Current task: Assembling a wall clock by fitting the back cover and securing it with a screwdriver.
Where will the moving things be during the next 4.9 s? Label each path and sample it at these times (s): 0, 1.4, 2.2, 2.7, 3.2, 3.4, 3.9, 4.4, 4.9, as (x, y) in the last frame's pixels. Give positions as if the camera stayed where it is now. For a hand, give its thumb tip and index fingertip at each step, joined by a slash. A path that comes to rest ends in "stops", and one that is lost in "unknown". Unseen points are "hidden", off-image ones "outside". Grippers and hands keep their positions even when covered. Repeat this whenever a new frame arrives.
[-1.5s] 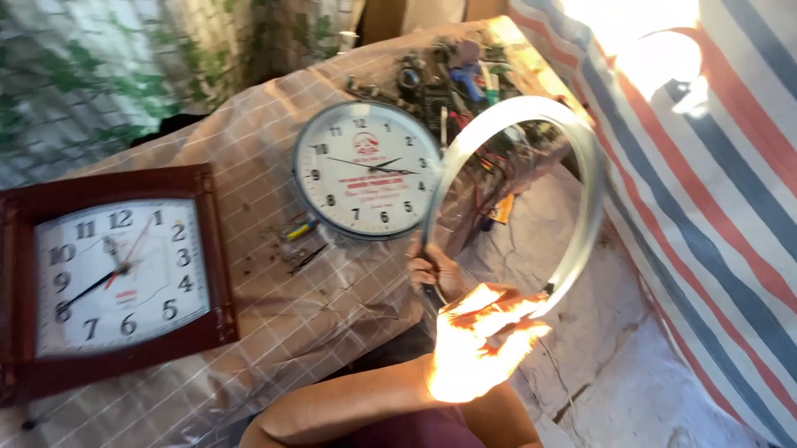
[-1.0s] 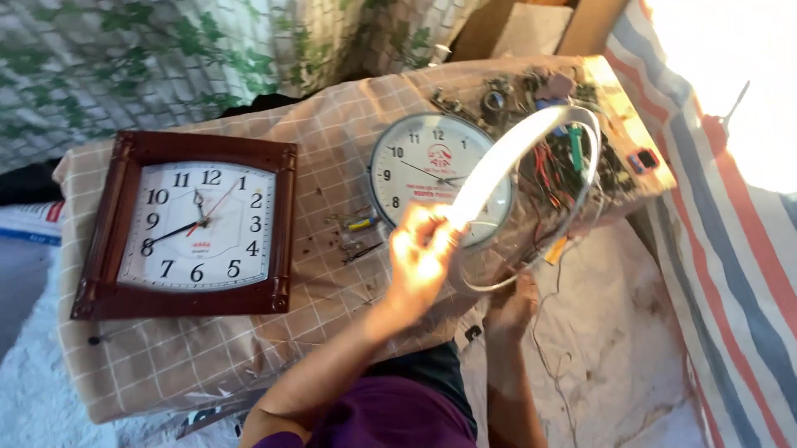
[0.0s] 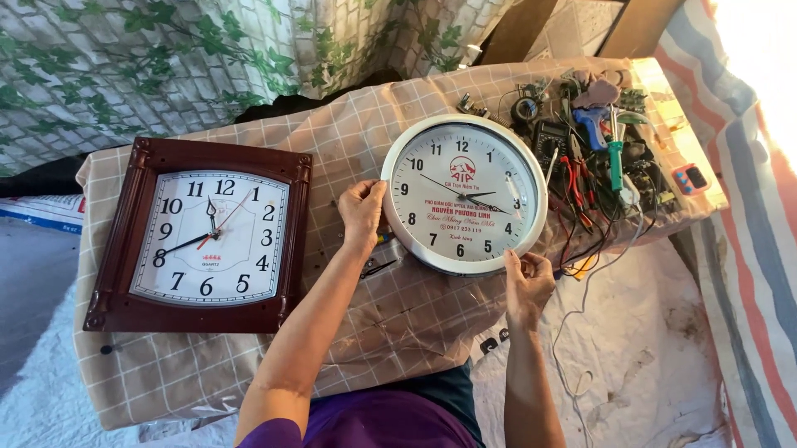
left hand: (386, 184)/(385, 185) (386, 183)/(385, 173) (387, 177)/(379, 175) (364, 271)/(358, 250) (341, 283)/(344, 266) (337, 249)/(339, 238) (350, 236)/(344, 249) (405, 294)/(401, 291) (403, 250)/(405, 245)
right hand: (508, 249)/(523, 255) (547, 185)/(539, 198) (554, 212)/(550, 209) (469, 290)/(476, 281) (449, 308)/(449, 300) (441, 310)/(440, 302) (443, 313)/(439, 305) (410, 308)/(413, 294) (459, 284)/(461, 281)

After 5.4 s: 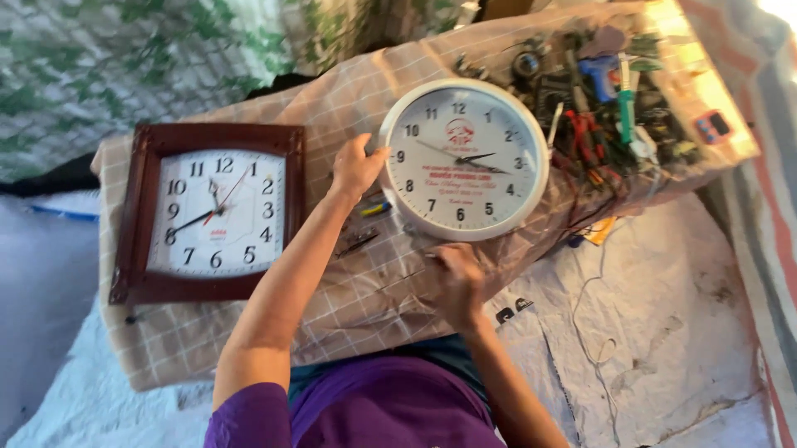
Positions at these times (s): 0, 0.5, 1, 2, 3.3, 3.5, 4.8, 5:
white clock bezel ring: (463, 158) (463, 160) (459, 163) (468, 180) (555, 180) (565, 175) (441, 187) (442, 187)
round wall clock with black back: (462, 159) (461, 160) (461, 163) (471, 180) (561, 183) (571, 177) (443, 184) (443, 184)
left hand: (388, 149)/(370, 137) (395, 145)/(383, 141) (397, 132)/(385, 140) (402, 149)/(392, 151) (556, 195)/(516, 165) (560, 183)/(520, 157) (419, 164)/(444, 161) (403, 179)/(429, 175)
right hand: (417, 273)/(432, 251) (383, 244)/(376, 230) (518, 206)/(533, 201) (530, 220)/(517, 206) (551, 248)/(576, 235) (526, 255)/(558, 247) (455, 237)/(437, 207) (454, 235)/(437, 205)

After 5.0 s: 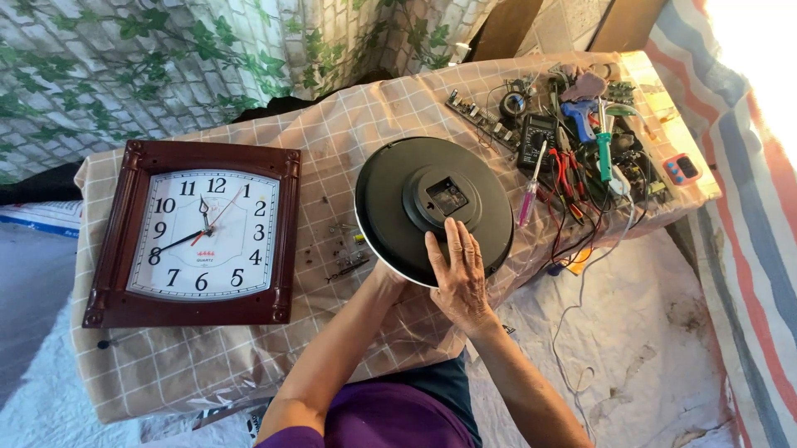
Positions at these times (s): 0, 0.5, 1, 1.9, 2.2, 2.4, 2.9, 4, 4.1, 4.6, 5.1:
left hand: (395, 205)/(421, 202) (380, 217)/(365, 207) (349, 216)/(351, 213) (353, 227)/(357, 210) (352, 224)/(354, 209) (354, 220)/(355, 206) (364, 211)/(363, 204) (366, 210)/(364, 204) (365, 207)/(363, 201) (338, 255)/(339, 246) (339, 261)/(334, 265)
right hand: (444, 262)/(428, 233) (438, 260)/(419, 237) (428, 257)/(414, 237) (427, 293)/(420, 258) (489, 280)/(498, 265) (486, 264)/(503, 249) (487, 263)/(508, 244) (489, 263)/(510, 252) (489, 263)/(508, 254) (462, 289)/(472, 280) (406, 315)/(404, 304)

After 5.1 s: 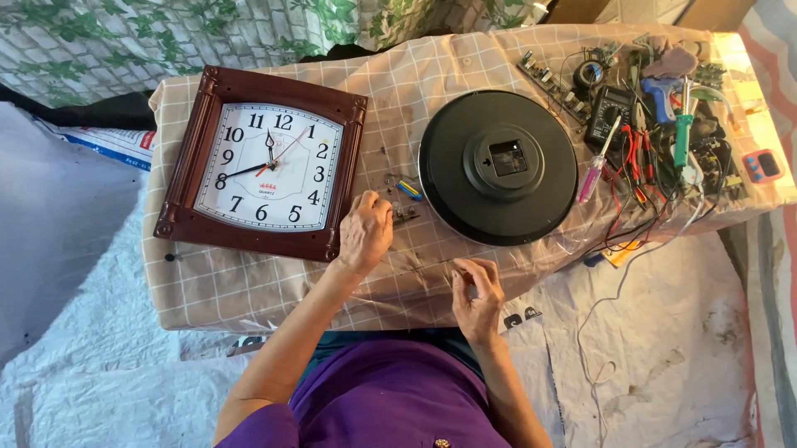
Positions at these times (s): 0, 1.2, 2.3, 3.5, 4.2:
left hand: (391, 213)/(386, 217) (404, 226)/(406, 214) (426, 160)/(425, 146) (423, 167)/(425, 161) (425, 176)/(429, 178)
right hand: (457, 271)/(457, 260) (416, 230)/(413, 229) (439, 182)/(429, 177) (429, 178)/(426, 171) (431, 175)/(425, 170)

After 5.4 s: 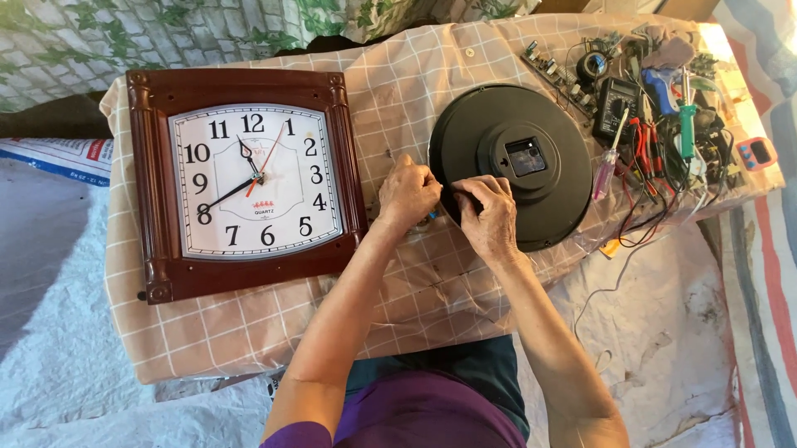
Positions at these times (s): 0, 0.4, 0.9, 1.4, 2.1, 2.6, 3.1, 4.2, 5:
left hand: (433, 187)/(432, 193) (433, 186)/(432, 191) (432, 187)/(433, 192) (432, 186)/(433, 190) (432, 185)/(434, 192) (419, 155)/(427, 157) (428, 162)/(433, 149) (426, 165)/(435, 152) (418, 152)/(425, 132)
right hand: (459, 195)/(453, 186) (456, 192)/(451, 183) (457, 192)/(453, 184) (457, 192)/(453, 185) (444, 189)/(447, 186) (451, 187)/(448, 183) (446, 186)/(445, 185) (454, 188)/(448, 189) (443, 186)/(447, 188)

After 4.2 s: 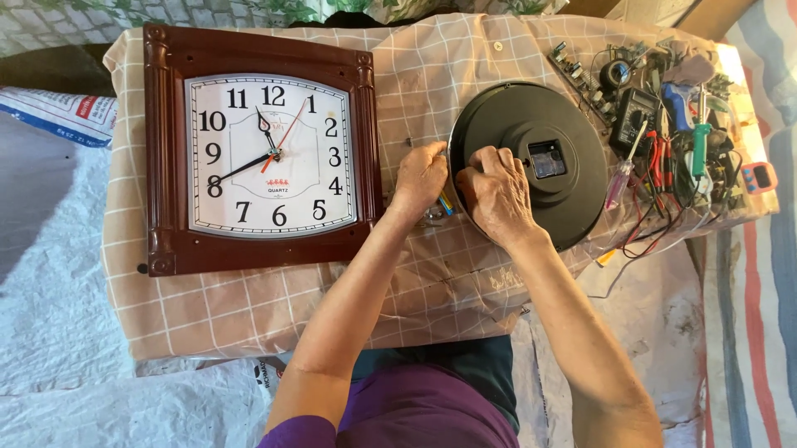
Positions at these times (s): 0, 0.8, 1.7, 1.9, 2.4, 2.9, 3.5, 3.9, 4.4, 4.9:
left hand: (447, 160)/(455, 147) (442, 147)/(450, 126) (444, 143)/(451, 124) (444, 143)/(452, 123) (444, 142)/(451, 124) (448, 148)/(454, 128) (483, 178)/(480, 146) (483, 199)/(479, 161) (481, 218)/(469, 174) (483, 217)/(471, 172)
right hand: (472, 186)/(466, 187) (460, 183)/(464, 185) (461, 183)/(463, 183) (458, 184)/(462, 182) (436, 212)/(441, 210) (430, 221)/(437, 218) (530, 286)/(531, 280) (575, 286)/(581, 282) (631, 236)/(641, 231) (612, 151)/(609, 145)

